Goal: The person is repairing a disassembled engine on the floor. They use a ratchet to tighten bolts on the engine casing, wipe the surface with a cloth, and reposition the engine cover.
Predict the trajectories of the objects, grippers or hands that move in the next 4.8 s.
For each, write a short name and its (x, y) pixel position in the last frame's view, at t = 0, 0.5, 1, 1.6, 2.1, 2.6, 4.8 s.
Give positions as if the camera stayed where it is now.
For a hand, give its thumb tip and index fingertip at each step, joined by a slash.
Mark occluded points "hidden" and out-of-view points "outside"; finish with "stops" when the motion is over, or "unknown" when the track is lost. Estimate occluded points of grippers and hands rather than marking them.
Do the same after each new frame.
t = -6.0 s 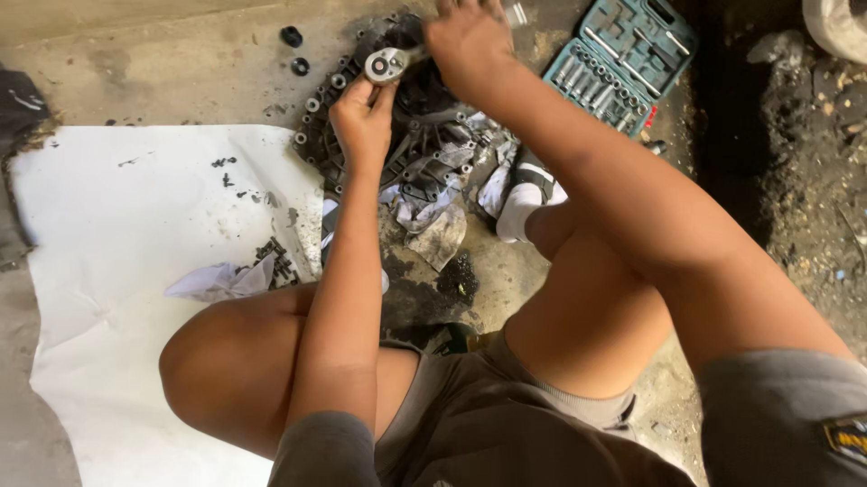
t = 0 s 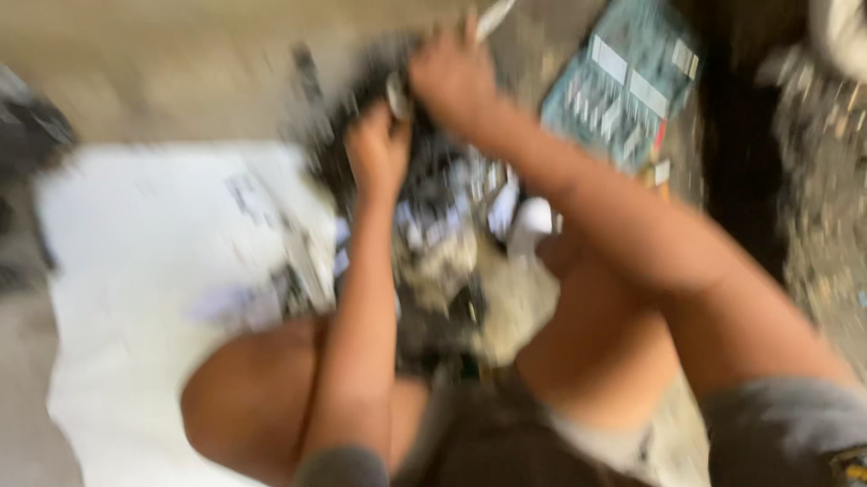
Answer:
chrome ratchet wrench: (451, 51) (453, 85) (393, 158) (455, 92) (428, 151) (385, 101) (810, 99)
left hand: (404, 116)/(394, 112) (394, 96)/(387, 91) (388, 106)/(386, 95) (402, 104)/(395, 94) (399, 111)/(396, 102) (399, 113)/(393, 107) (249, 220)/(225, 219)

